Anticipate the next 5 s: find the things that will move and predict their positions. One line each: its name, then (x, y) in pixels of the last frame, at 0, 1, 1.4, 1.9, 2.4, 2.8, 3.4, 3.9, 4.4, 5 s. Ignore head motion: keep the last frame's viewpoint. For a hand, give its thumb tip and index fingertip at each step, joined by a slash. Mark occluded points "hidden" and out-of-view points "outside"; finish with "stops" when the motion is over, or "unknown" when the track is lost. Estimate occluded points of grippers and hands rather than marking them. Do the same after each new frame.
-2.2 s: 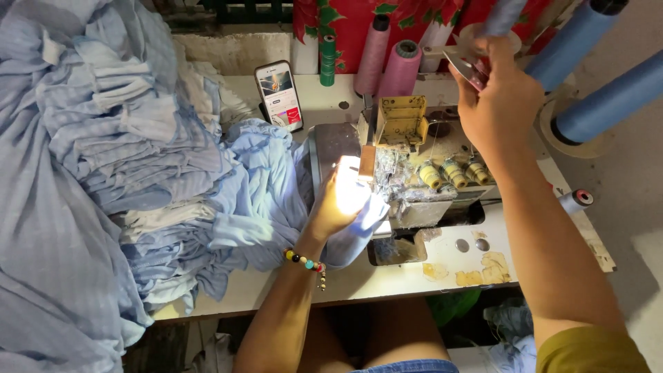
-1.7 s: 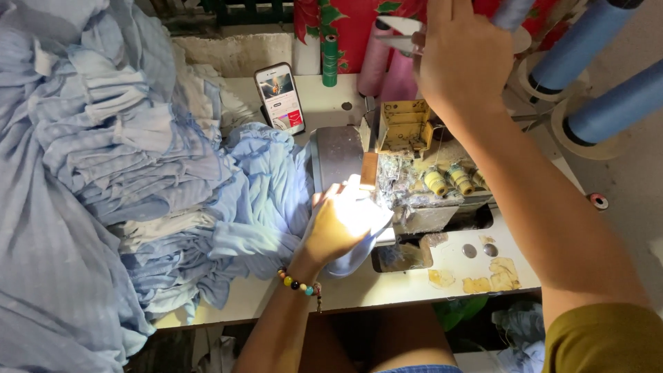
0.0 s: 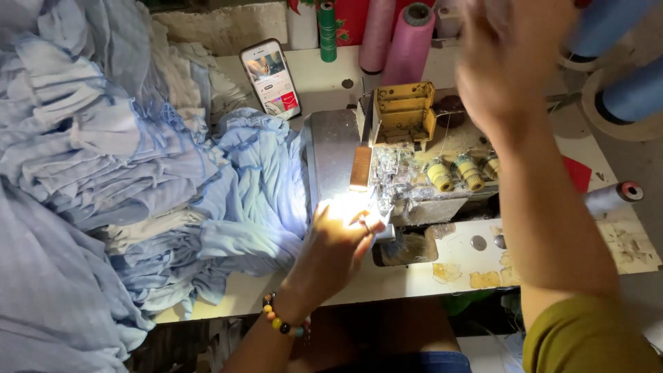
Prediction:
pink thread snips: hidden (389, 298) (392, 294) (386, 288) (397, 263) (405, 276) (399, 293) (400, 303) (401, 273) (391, 308)
light blue ruffled fabric bundle: (264, 186) (258, 200) (258, 200) (258, 197) (257, 198) (261, 199) (260, 202) stops
left hand: (369, 233)/(377, 227) (387, 220)/(366, 228) (367, 214)/(365, 201) (360, 219)/(362, 206) (374, 241)/(368, 239) (394, 263)/(386, 252) (324, 244)/(339, 236) (363, 226)/(363, 229) (364, 241)/(357, 244) (344, 243)/(358, 220)

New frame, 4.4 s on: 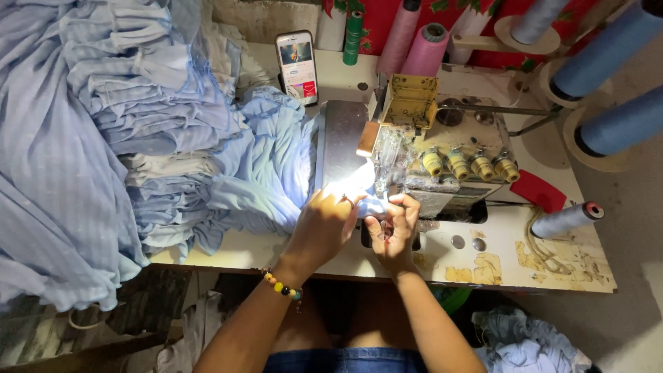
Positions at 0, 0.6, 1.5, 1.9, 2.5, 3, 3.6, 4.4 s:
pink thread snips: (386, 229) (374, 258) (381, 241) (380, 232) (387, 217) (367, 196) (497, 261) (506, 271)
light blue ruffled fabric bundle: (271, 166) (270, 164) (266, 170) (268, 168) (264, 171) (266, 171) (266, 163) (264, 296)
left hand: (357, 209)/(351, 211) (340, 208)/(355, 189) (372, 220)/(362, 220) (368, 200)/(361, 190) (352, 184)/(344, 158) (335, 186)/(331, 167) (293, 198)/(261, 171) (242, 372)/(245, 327)
right hand: (369, 219)/(380, 215) (361, 237)/(373, 238) (373, 222)/(379, 226) (373, 215)/(379, 211) (379, 218)/(395, 223) (375, 202)/(387, 195) (494, 253)/(508, 250) (310, 246)/(265, 260)

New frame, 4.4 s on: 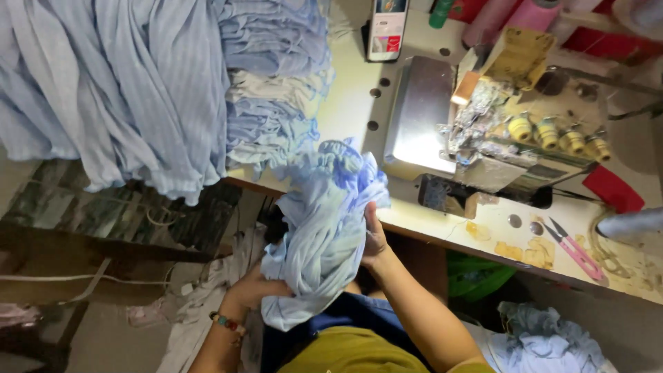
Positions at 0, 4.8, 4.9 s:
left hand: (296, 286)/(303, 250) (411, 278)/(448, 229) (423, 293)/(458, 248)
right hand: (373, 194)/(328, 198) outside outside

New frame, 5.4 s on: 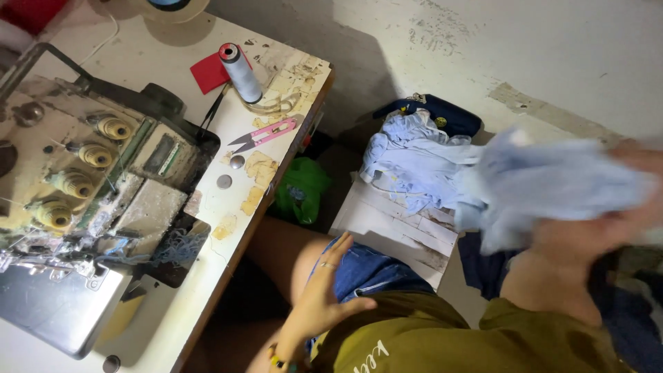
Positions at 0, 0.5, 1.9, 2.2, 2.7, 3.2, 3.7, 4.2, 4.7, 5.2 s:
light blue ruffled fabric piece: (539, 186) (321, 283) (310, 295) (307, 295) (309, 291) (332, 264) (316, 276) (270, 325) (289, 285) (318, 273)
light blue ruffled fabric piece: hidden hidden hidden hidden (408, 165) (424, 164) (366, 239) hidden hidden hidden
light blue ruffled fabric piece: hidden hidden hidden hidden hidden hidden hidden (397, 192) (500, 141) (391, 219)
left hand: (373, 305)/(350, 240) (320, 305)/(319, 265) (309, 303)/(308, 280) (312, 302)/(310, 280) (321, 295)/(320, 272) (360, 276)/(352, 249) (308, 266)/(303, 284) outside (283, 313)/(286, 307) (266, 259)/(262, 246)
right hand: (635, 197)/(639, 174) (397, 181)/(380, 177) (470, 16)/(471, 14) (381, 18)/outside (375, 162)/(381, 158) (464, 157)/(437, 142) (354, 304)/(338, 303) (376, 211)/(380, 189) (542, 122)/(530, 119) (416, 221)/(380, 198)

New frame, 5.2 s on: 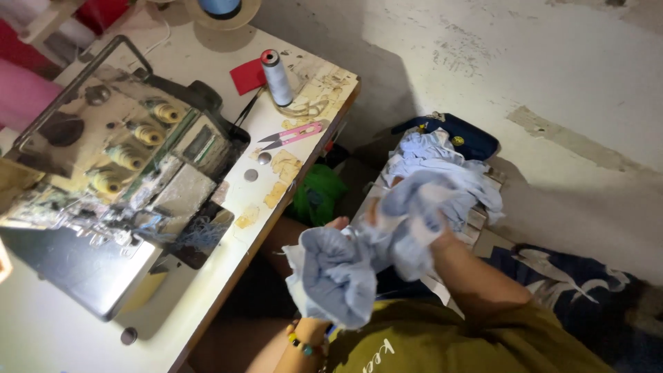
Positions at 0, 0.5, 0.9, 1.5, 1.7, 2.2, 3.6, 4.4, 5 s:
pink thread snips: (292, 135) (292, 135) (292, 135) (292, 135) (292, 135) (280, 140) (206, 282) (179, 237) (184, 249)
light blue ruffled fabric piece: (331, 275) (329, 252) (98, 364) (109, 334) (78, 352) (64, 372) outside (82, 333) (78, 345)
left hand: (284, 256)/(280, 244) (171, 295)/(151, 290) outside (38, 296)/outside (146, 359)/outside outside (98, 332)/(120, 331) (79, 222)/(88, 227) (69, 297)/(56, 283)
right hand: (439, 220)/(404, 198) (323, 250)/(302, 227) (276, 298)/(260, 306) (222, 324)/(217, 358) (262, 304)/(252, 296) (285, 146)/(284, 145) (177, 297)/(161, 308) (150, 250)/(161, 246) (158, 273)/(176, 258)

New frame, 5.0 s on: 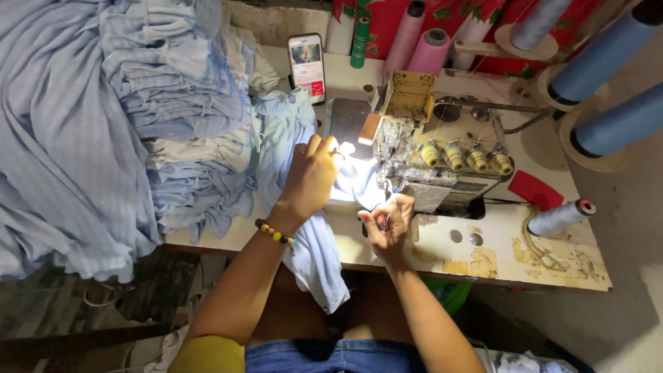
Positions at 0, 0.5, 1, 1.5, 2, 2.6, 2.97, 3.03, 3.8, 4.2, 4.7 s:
pink thread snips: (383, 222) (387, 216) (389, 220) (387, 218) (389, 216) (392, 220) (387, 226) (388, 226) (394, 222) (392, 222) (386, 194)
left hand: (328, 171)/(335, 158) (364, 203)/(355, 201) (367, 208)/(367, 203) (376, 163)/(373, 170) (356, 185)/(351, 185) (368, 232)/(367, 232) (370, 218)/(371, 214) (370, 214)/(373, 205) (372, 197)/(365, 198) (368, 170)/(367, 162) (348, 178)/(335, 152)
right hand: (362, 215)/(374, 220) (360, 208)/(378, 196) (368, 208)/(378, 209) (369, 207)/(378, 204) (366, 206)/(382, 212) (377, 209)/(381, 203) (369, 217)/(373, 217) (368, 218)/(373, 218) (382, 205)/(383, 206) (379, 204)/(387, 209) (379, 199)/(396, 199)

